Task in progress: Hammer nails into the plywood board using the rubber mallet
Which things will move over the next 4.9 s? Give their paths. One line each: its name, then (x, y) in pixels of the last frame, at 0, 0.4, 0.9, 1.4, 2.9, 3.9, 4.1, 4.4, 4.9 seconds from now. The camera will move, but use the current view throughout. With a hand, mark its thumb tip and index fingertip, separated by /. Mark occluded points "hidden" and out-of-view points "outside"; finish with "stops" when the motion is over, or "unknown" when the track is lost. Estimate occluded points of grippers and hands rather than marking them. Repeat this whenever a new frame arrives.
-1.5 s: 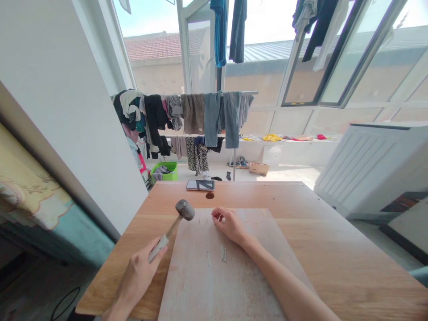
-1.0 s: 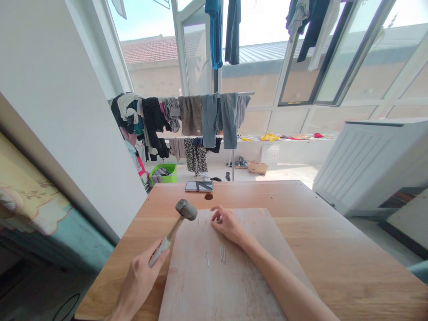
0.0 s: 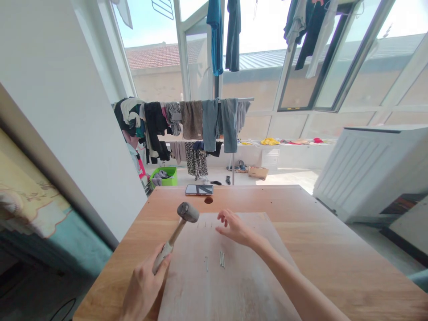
rubber mallet: (177, 232) (170, 229) (170, 231) (172, 231) (188, 230) (168, 228) (168, 228) (169, 229) (176, 232)
steel nail: hidden (219, 255) (219, 220) (219, 225) stops
left hand: (168, 256)/(167, 246) (161, 255)/(160, 246) (161, 255)/(160, 246) (164, 255)/(164, 247) (177, 254)/(177, 245) (160, 251)/(159, 244) (161, 250)/(160, 243) (161, 252)/(160, 244) (167, 255)/(167, 245)
right hand: (218, 231)/(218, 223) (221, 266)/(221, 255) (221, 224)/(220, 220) (221, 226)/(217, 216) (220, 226)/(220, 212) (225, 225)/(221, 223) (229, 223)/(226, 221) (230, 225)/(227, 223) (229, 227)/(225, 226)

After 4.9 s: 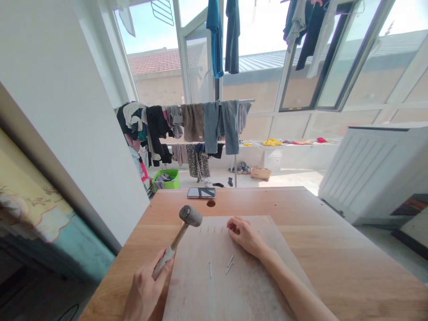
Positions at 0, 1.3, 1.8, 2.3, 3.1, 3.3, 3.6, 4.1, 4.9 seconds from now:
rubber mallet: (179, 236) (188, 235) (165, 237) (182, 234) (215, 227) (219, 228) (224, 233) (179, 229) (172, 235)
steel nail: hidden hidden (226, 265) (242, 227) (239, 228) stops
steel nail: hidden hidden hidden (230, 268) (230, 268) (230, 268) (230, 268) (230, 268) (252, 239)
left hand: (170, 260)/(170, 250) (177, 258)/(178, 249) (158, 263)/(156, 255) (174, 259)/(172, 249) (205, 245)/(204, 237) (208, 246)/(208, 236) (212, 250)/(212, 239) (173, 253)/(171, 244) (164, 259)/(162, 248)
right hand: (233, 230)/(229, 230) (233, 230)/(230, 213) (234, 258)/(228, 262) (244, 227)/(240, 218) (242, 230)/(236, 217) (241, 230)/(237, 216) (244, 231)/(237, 215) (242, 230)/(240, 220) (258, 240)/(254, 242)

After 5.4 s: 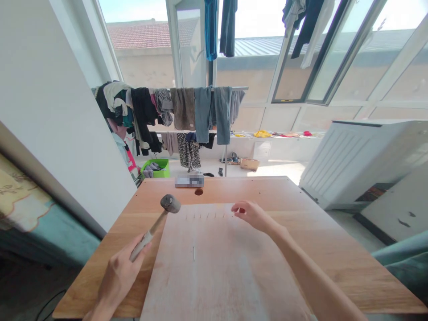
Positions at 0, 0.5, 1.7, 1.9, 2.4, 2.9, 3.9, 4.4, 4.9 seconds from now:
rubber mallet: (158, 223) (160, 224) (218, 220) (205, 218) (154, 216) (158, 217) (161, 220) (205, 212) (231, 217)
steel nail: (194, 254) (194, 254) (194, 254) (194, 254) (194, 254) (213, 238) (241, 215) (242, 217) (267, 212)
left hand: (149, 246)/(147, 236) (152, 247)/(148, 237) (206, 234)/(208, 223) (193, 235)/(193, 225) (147, 237)/(146, 232) (151, 238)/(150, 232) (153, 242)/(150, 233) (193, 229)/(193, 219) (219, 231)/(222, 221)
right hand: (238, 214)/(234, 216) (233, 214)/(232, 211) (235, 216)/(232, 209) (235, 217)/(231, 205) (212, 230)/(212, 227) (204, 254)/(197, 256) (243, 216)/(238, 214) (244, 217)/(240, 205) (246, 217)/(244, 208)

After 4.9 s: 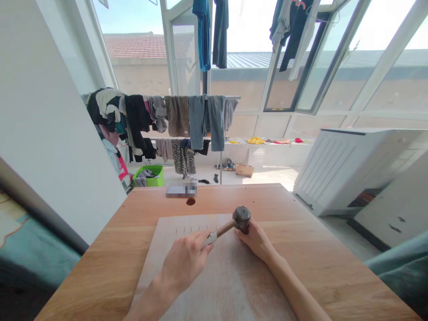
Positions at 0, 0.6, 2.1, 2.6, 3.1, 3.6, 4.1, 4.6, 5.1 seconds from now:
rubber mallet: (224, 229) (230, 266) (227, 275) stops
plywood board: (209, 267) (209, 267) (296, 266) (296, 266) (257, 267) (205, 271) stops
steel nail: (225, 228) (225, 228) (225, 228) (225, 228) (225, 228) (225, 228) (225, 228) (225, 228) (218, 221)
steel nail: (262, 223) (297, 216) (297, 216) (297, 216) (297, 216) (297, 216) (232, 222) hidden hidden
left hand: (210, 247)/(213, 235) (203, 289)/(215, 272) (246, 293)/(245, 274) (243, 289)/(246, 274) (199, 294)/(202, 277) (138, 294)/(141, 291) (175, 230)/(177, 229) (179, 227)/(182, 230) (187, 226)/(190, 230)
right hand: (239, 229)/(237, 219) (252, 234)/(246, 211) (373, 287)/(360, 273) (370, 286)/(361, 272) (334, 295)/(322, 278) (276, 285)/(266, 272) (233, 224)/(224, 220) (227, 224)/(218, 225) (225, 223)/(219, 227)

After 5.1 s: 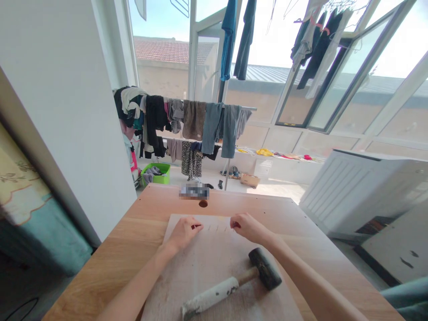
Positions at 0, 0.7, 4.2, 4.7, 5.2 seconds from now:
rubber mallet: (243, 279) (243, 279) (243, 279) (244, 272) (194, 223)
left hand: (202, 226)/(204, 230) (212, 225)/(212, 233) (172, 313)/(169, 284) (215, 294)/(216, 279) (186, 255)/(185, 254)
right hand: (239, 228)/(232, 231) (227, 227)/(222, 230) unknown

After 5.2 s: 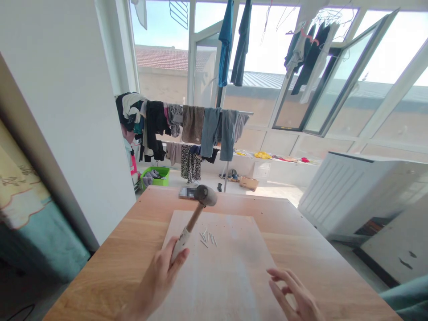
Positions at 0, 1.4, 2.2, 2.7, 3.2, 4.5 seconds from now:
rubber mallet: (193, 220) (155, 212) (154, 211) (157, 212) (162, 216) (172, 222)
steel nail: hidden (197, 217) (192, 225) stops
left hand: (185, 252)/(184, 252) (151, 226)/(146, 237) (150, 226)/(146, 237) (152, 227)/(149, 235) (155, 230)/(152, 237) (160, 239)/(152, 241)
right hand: (264, 278)/(259, 272) (199, 219)/(195, 213) (195, 224)/(189, 225) (193, 223)/(188, 215) (193, 224)/(188, 212) (191, 224)/(189, 212)

